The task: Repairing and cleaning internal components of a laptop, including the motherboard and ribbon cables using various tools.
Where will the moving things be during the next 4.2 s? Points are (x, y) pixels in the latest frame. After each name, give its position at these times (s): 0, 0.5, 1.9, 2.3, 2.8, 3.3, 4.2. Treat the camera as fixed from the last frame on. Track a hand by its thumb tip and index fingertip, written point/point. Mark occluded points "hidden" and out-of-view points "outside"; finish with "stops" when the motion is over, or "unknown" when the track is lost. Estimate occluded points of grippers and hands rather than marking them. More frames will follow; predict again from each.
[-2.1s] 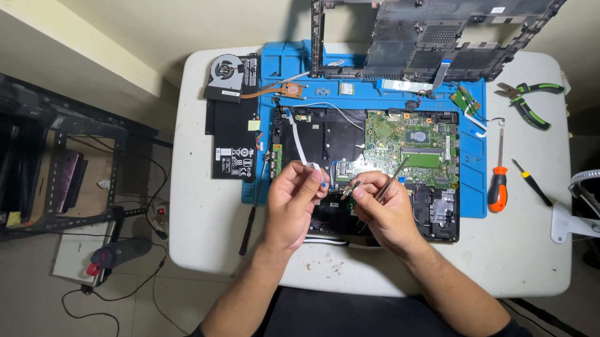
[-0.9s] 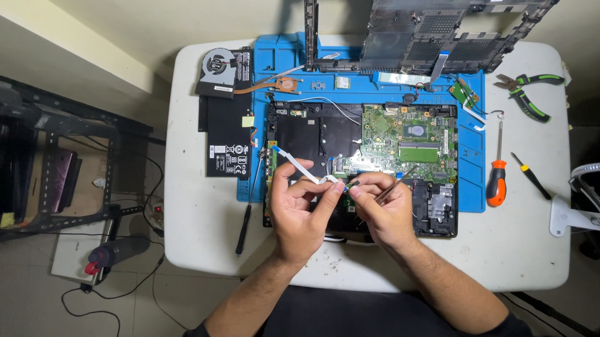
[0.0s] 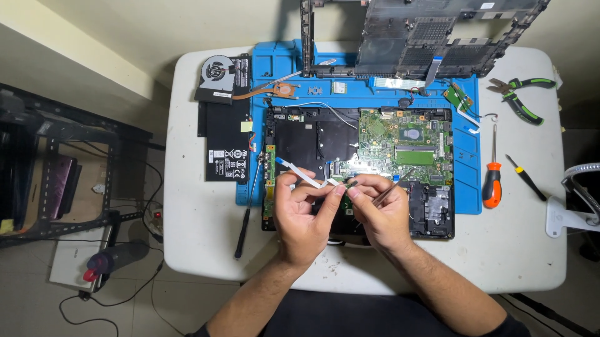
white ribbon cable with blue ends: (306, 178) (303, 183) (300, 171) (303, 172) (306, 176) (328, 178) (421, 208)
tiny narrow circuit board: (350, 184) (346, 187) (326, 196) (330, 204) (333, 205) (350, 207) (434, 237)
metal tweezers: (391, 189) (387, 186) (424, 177) (421, 215) (406, 226) (419, 224) (483, 270)
left hand: (339, 190)/(311, 174) (340, 193)/(314, 180) (320, 199)/(300, 183) (323, 207)/(302, 187) (328, 208)/(307, 188) (336, 211)/(316, 187) (327, 225)/(317, 215)
right hand: (350, 191)/(352, 183) (345, 194)/(350, 184) (402, 180)/(403, 175) (383, 224)/(397, 219) (370, 229)/(382, 230) (384, 219)/(395, 229) (459, 264)/(466, 263)

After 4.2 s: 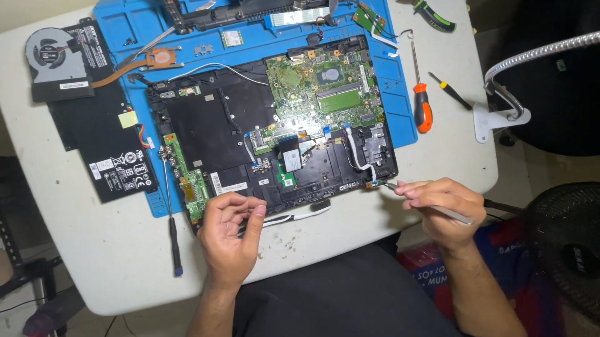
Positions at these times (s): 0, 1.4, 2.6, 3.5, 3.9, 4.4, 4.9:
white ribbon cable with blue ends: (355, 157) (343, 159) stops
tiny narrow circuit board: (375, 183) (361, 184) stops
metal tweezers: (427, 202) (405, 205) (411, 205) (415, 202) stops
right hand: (404, 203)/(411, 200) (387, 200)/(388, 201) (391, 201)/(396, 202) (394, 202)/(400, 201) (391, 196)/(394, 198) stops

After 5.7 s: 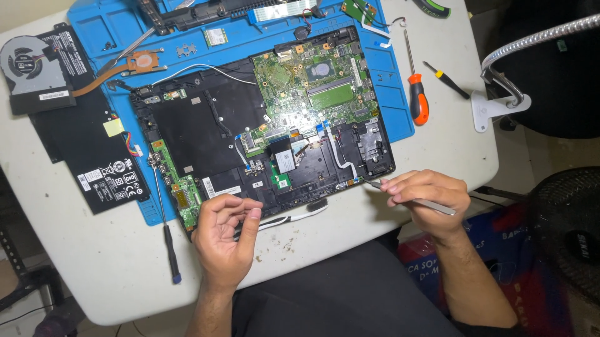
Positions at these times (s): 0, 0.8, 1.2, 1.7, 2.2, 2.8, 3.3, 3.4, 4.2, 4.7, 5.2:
metal tweezers: (410, 198) (408, 193) (407, 197) (405, 194) (408, 194) (410, 197) (410, 198) (411, 198) (409, 199) (402, 199) (451, 165)
long black screwdriver with blue cap: (165, 223) (165, 223) (160, 229) (97, 267) (210, 312) (305, 228) (311, 234) (309, 235) (296, 237) (287, 240) (153, 241)
left hand: (255, 212)/(241, 205) (290, 225)/(288, 219) (169, 243)/(158, 241) (96, 301)/(85, 295) outside (294, 238)/(285, 237) (303, 244)/(295, 242) (300, 245)/(291, 245) (287, 248)/(279, 246) (279, 250)/(270, 248) (107, 259)/(102, 260)
right hand: (389, 199)/(395, 197) (385, 192)/(392, 191) (390, 187)/(389, 195) (386, 194)/(390, 193) (388, 197)/(392, 193) (386, 197)/(393, 195) (385, 196)/(394, 195) (385, 197)/(395, 195) (386, 198)/(393, 197) (381, 195)/(385, 198) (407, 156)/(427, 153)

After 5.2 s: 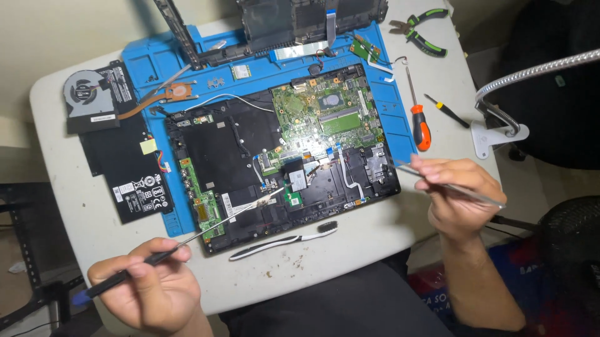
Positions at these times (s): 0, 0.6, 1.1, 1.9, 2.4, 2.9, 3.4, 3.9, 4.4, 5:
metal tweezers: (450, 185) (375, 57) (415, 40) (413, 43) (413, 14) (415, 6) (412, 8) (414, 27) (365, 173) (341, 197)
long black screwdriver with blue cap: (178, 246) (149, 265) (147, 269) (161, 265) (165, 262) (164, 261) (165, 262) (168, 264) (128, 266) (180, 267)
green circuit board with white ribbon: (365, 50) (365, 50) (365, 50) (365, 50) (365, 50) (362, 49) (363, 52) (402, 42) (333, 100) (325, 126)
left hand: (137, 260)/(133, 262) (93, 283)/(97, 281) (97, 280)/(104, 280) (119, 277)/(125, 278) (122, 271)/(128, 272) (124, 271)/(128, 272) (127, 270)/(130, 271) (128, 272)/(130, 275) (100, 301)/(94, 301) (183, 289)/(183, 290)
right hand: (410, 177)/(427, 174) (384, 77)/(387, 63) (403, 48)/(414, 34) (405, 44)/(412, 40) (410, 16)/(414, 7) (414, 4)/outside (410, 5)/outside (421, 18)/(417, 24) (366, 174)/(374, 174) (345, 209)/(355, 211)

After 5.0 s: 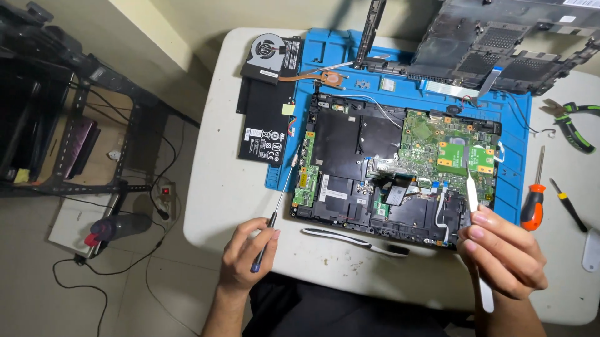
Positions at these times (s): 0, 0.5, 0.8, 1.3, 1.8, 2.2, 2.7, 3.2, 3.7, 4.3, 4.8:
metal tweezers: (475, 220) (448, 236) (383, 257) (500, 207) (499, 108) (525, 123) stops
long black screwdriver with blue cap: (276, 213) (281, 204) (310, 196) stops
green circuit board with white ribbon: (466, 157) (435, 168) (364, 203) (320, 187) (329, 201) (341, 197) (417, 173) (406, 177) stops
black and white toothbrush: (354, 242) (354, 242) (354, 242) (354, 242) (354, 242) (354, 242) (363, 243) (350, 215) (351, 196) (336, 181) (343, 181)
left hand: (272, 231)/(274, 231) (289, 236)/(282, 215) (338, 214)/(334, 187) (311, 189)/(312, 185) (315, 203)/(316, 198) (328, 198)/(321, 191) (370, 237)/(366, 229) (350, 228)/(351, 217) (351, 212)/(353, 198) (346, 206)/(347, 191) (351, 203)/(352, 192)
right hand: (459, 234)/(471, 241) (434, 243)/(441, 253) (398, 292)/(388, 293) (492, 214)/(485, 205) (520, 127)/(514, 112) (493, 127)/(492, 116) (416, 175)/(413, 174) (412, 185)/(417, 198) (411, 188)/(412, 198) (410, 187)/(424, 205) (410, 185)/(408, 189)

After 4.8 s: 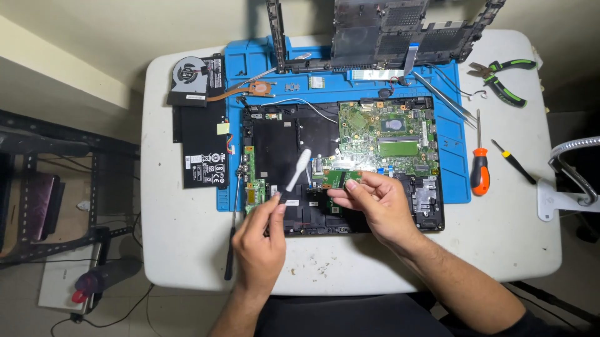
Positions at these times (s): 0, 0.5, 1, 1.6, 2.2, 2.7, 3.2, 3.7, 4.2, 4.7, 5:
green circuit board with white ribbon: (342, 179) (342, 178) (338, 183) (331, 184) (336, 178) (336, 178) (339, 174) (349, 172) (351, 170) (351, 174) (350, 176)
black and white toothbrush: (288, 190) (292, 193) (287, 203) (313, 216) (291, 196) (294, 197) (288, 189) (311, 210) (308, 209) (282, 195) (286, 201)
left hand: (287, 215)/(287, 203) (289, 216)/(285, 202) (277, 220)/(276, 210) (293, 227)/(296, 214) (292, 219)/(293, 211) (291, 220)/(293, 213) (285, 214)/(285, 207) (294, 221)/(297, 211) (289, 221)/(292, 211) (279, 216)/(280, 206) (276, 217)/(279, 212)
right hand: (347, 181)/(347, 186) (347, 183)/(348, 190) (342, 189)/(339, 161) (341, 194)/(338, 174) (345, 186)/(342, 169) (343, 187)/(340, 171) (346, 185)/(344, 167) (350, 182)/(354, 170) (351, 179)/(363, 176) (353, 177)/(369, 182) (353, 180)/(360, 170)

